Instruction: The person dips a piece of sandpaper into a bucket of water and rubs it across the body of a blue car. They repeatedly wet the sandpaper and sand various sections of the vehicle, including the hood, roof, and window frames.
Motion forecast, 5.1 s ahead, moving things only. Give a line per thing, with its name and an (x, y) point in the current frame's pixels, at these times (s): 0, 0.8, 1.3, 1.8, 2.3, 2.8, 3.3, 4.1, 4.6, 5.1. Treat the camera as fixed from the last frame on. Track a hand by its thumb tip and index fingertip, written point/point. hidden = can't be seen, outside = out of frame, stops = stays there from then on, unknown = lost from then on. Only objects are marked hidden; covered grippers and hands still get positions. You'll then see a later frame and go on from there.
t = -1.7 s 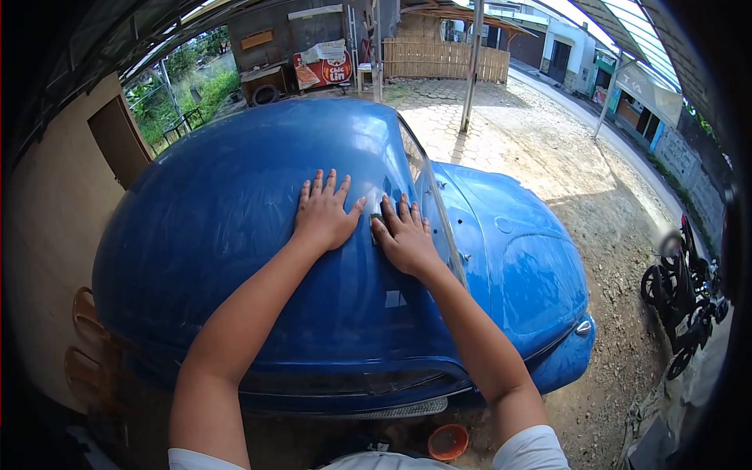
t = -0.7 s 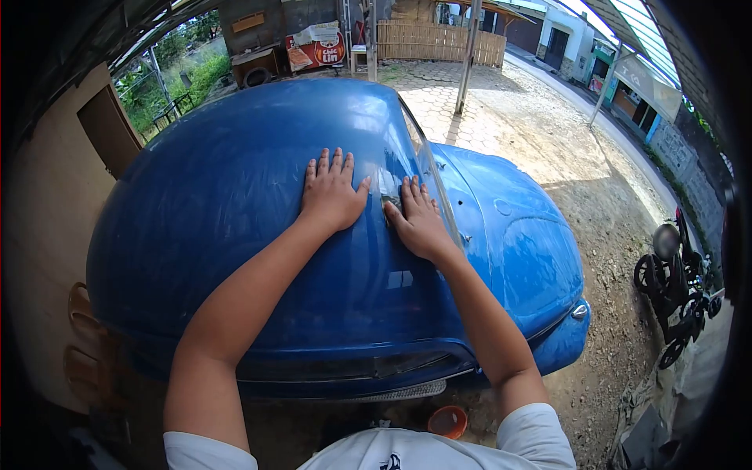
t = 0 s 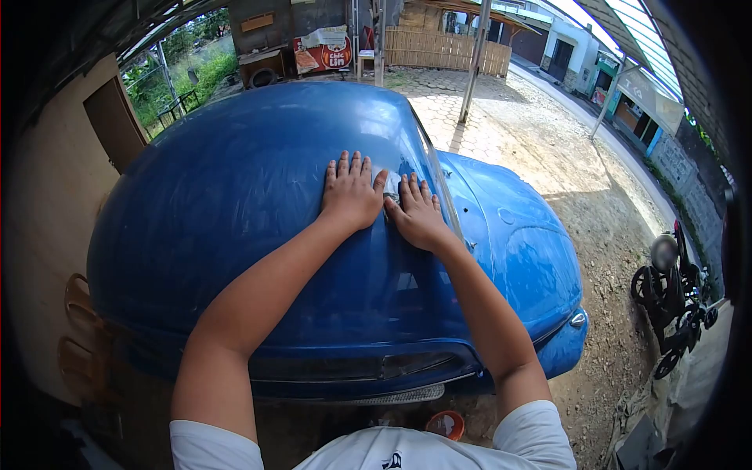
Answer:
olive-grey sandpaper sheet: (402, 203) (392, 201) (367, 205) (373, 164) (378, 275) (385, 312) (378, 320) (437, 308) (344, 327) (311, 325)
left hand: (384, 175)/(363, 156) (354, 176)/(333, 157) (325, 188)/(303, 164) (325, 189)/(304, 165) (335, 222)/(312, 191) (342, 266)/(314, 226) unknown
right hand: (387, 198)/(407, 175) (373, 197)/(401, 177) (350, 206)/(372, 174) (352, 160)/(376, 142) (358, 275)/(386, 237) (363, 315)/(393, 273) (355, 324)/(393, 287) (412, 312)/(456, 282) (325, 329)/(359, 285) (287, 328)/(322, 287)

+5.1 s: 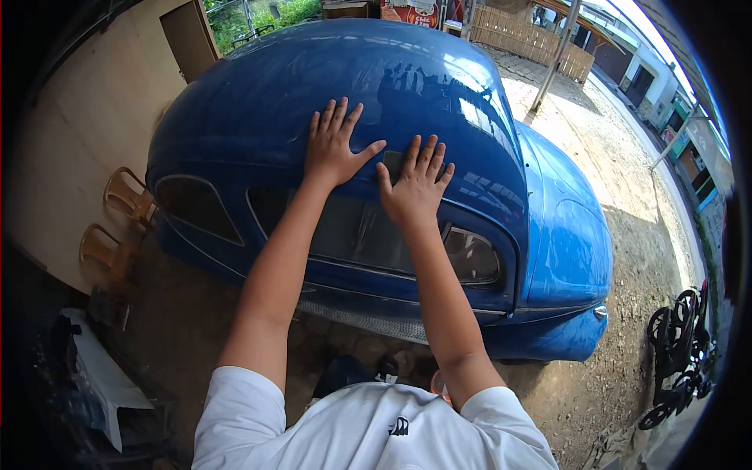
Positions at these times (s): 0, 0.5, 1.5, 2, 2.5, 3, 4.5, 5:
olive-grey sandpaper sheet: (404, 168) (410, 151) (398, 164) (393, 133) (436, 77) (434, 78) (393, 64) (388, 79)
left hand: (382, 146)/(357, 103) (380, 143)/(356, 102) (368, 132)/(356, 104) (368, 116)/(360, 80) (382, 79)/(368, 58) (376, 71)/(370, 56) (377, 65)/(364, 53) (375, 60)/(362, 50)
right hand: (383, 165)/(424, 138) (387, 146)/(431, 122) (381, 161)/(412, 132) (382, 131)/(396, 102) (421, 72)/(434, 64) (420, 69)/(433, 61) (377, 69)/(382, 57) (372, 73)/(380, 59)

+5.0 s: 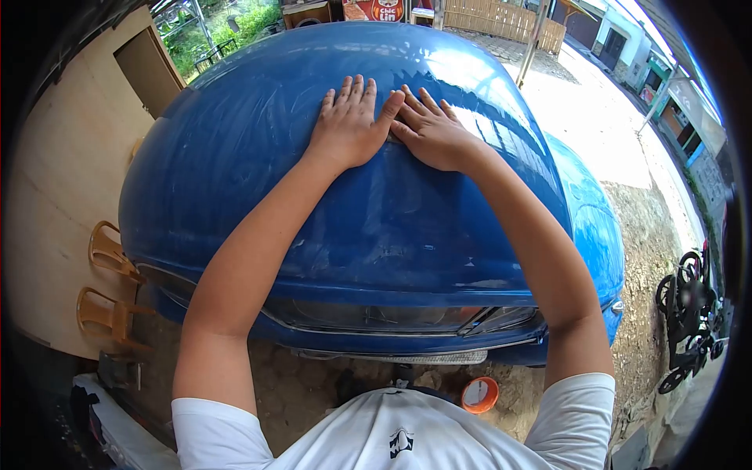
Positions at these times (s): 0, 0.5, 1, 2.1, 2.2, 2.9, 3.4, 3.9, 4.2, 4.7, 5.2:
olive-grey sandpaper sheet: (414, 123) (396, 83) (399, 205) (269, 253) (241, 244) hidden hidden hidden (276, 279) (515, 383) (522, 437)
left hand: (400, 101)/(367, 77) (393, 90)/(354, 74) (377, 161)/(342, 125) (210, 240)/(192, 230) (196, 245)/(192, 228) (204, 263)/(189, 242) (207, 267)/(187, 244) (207, 264)/(187, 239) (205, 262)/(187, 240) (479, 382)/(490, 361) (506, 426)/(510, 418)
right hand: (392, 118)/(396, 90) (371, 84)/(379, 65) (375, 216)/(380, 165) (264, 272)/(232, 251) (237, 268)/(212, 245) (227, 265)/(205, 244) (207, 251)/(191, 227) (217, 265)/(200, 240) (260, 288)/(242, 258) (519, 393)/(525, 357) (524, 434)/(525, 430)

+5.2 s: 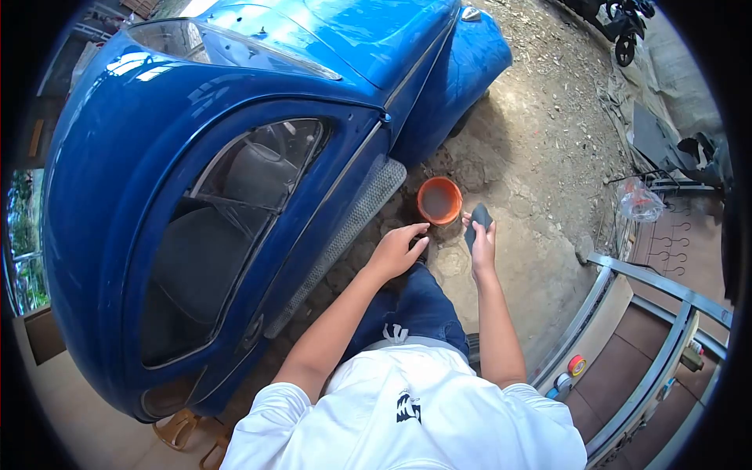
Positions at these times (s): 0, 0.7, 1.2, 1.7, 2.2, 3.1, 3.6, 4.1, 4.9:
olive-grey sandpaper sheet: (478, 224) (439, 208) (440, 201) (440, 166) (108, 279) (50, 243) (56, 249) (53, 261) (46, 241)
left hand: (425, 239)/(425, 224) (435, 215)/(436, 213) (434, 215)/(435, 209) (417, 200)/(418, 187) (111, 319)/(103, 317) (58, 281)/(49, 278) (50, 257)/(43, 256) (40, 267)/(43, 260) (30, 290)/(34, 281)
right hand: (475, 220)/(475, 212) (438, 214)/(435, 203) (441, 206)/(438, 197) (446, 173)/(440, 155) (129, 287)/(106, 295) (55, 266)/(49, 250) (53, 267)/(46, 238) (54, 277)/(45, 256) (46, 265)/(41, 246)

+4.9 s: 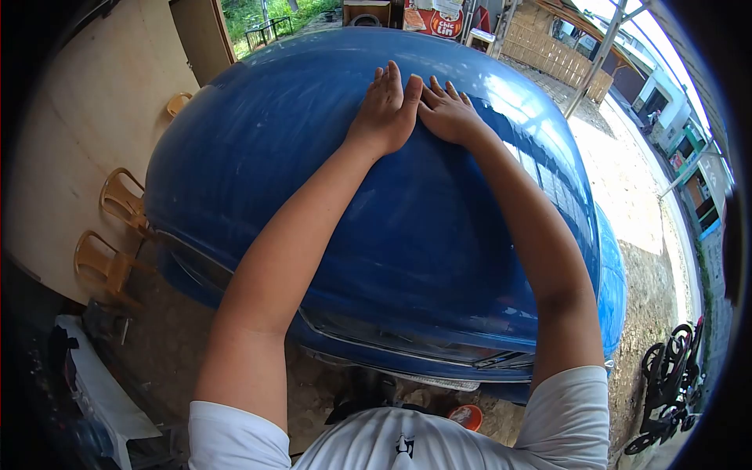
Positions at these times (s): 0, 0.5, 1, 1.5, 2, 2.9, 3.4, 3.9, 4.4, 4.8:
olive-grey sandpaper sheet: (441, 103) (447, 133) (463, 152) (407, 244) (409, 135) (385, 164) (375, 183) (387, 163) (393, 113) (410, 88)
left hand: (418, 79)/(389, 64) (407, 82)/(364, 83) (417, 105)/(387, 96) (414, 165)/(402, 128) (369, 106)/(361, 90) (366, 103)/(364, 87) (369, 100)/(362, 88) (357, 110)/(363, 94) (349, 110)/(350, 85) (349, 104)/(348, 83)
right hand: (411, 99)/(420, 79) (422, 128)/(441, 103) (439, 143)/(462, 118) (365, 245)/(399, 202) (376, 125)/(402, 102) (346, 173)/(376, 136) (333, 210)/(357, 180) (355, 161)/(392, 127) (364, 90)/(395, 75) (386, 79)/(403, 64)

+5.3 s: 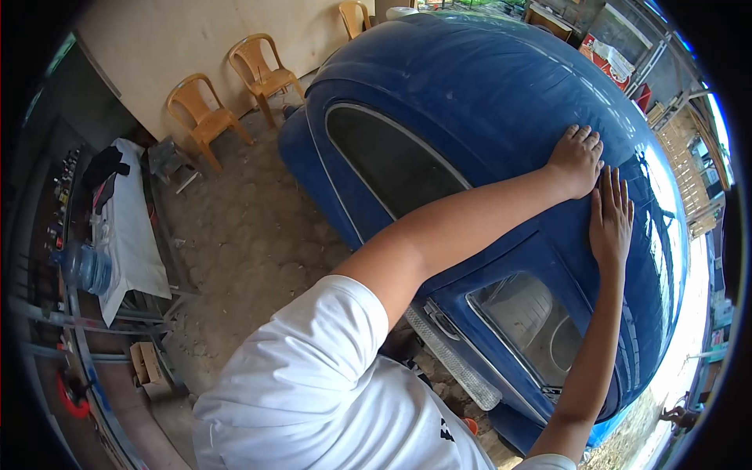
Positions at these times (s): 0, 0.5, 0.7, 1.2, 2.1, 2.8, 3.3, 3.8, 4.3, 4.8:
olive-grey sandpaper sheet: (617, 176) (570, 198) (584, 221) (562, 183) (583, 227) (558, 194) (548, 175) (547, 173) (605, 154) (622, 160)
left hand: (601, 164)/(597, 140) (540, 148)/(512, 120) (540, 155)/(512, 124) (532, 154)/(510, 126) (527, 183)/(520, 147) unknown
right hand: (596, 192)/(607, 170) (546, 180)/(540, 150) (555, 216)/(550, 184) (537, 168)/(534, 137) (558, 249)/(556, 215) (546, 214)/(546, 179) (532, 195)/(531, 161) (533, 190)/(530, 157) (590, 150)/(601, 129) (607, 154)/(620, 144)

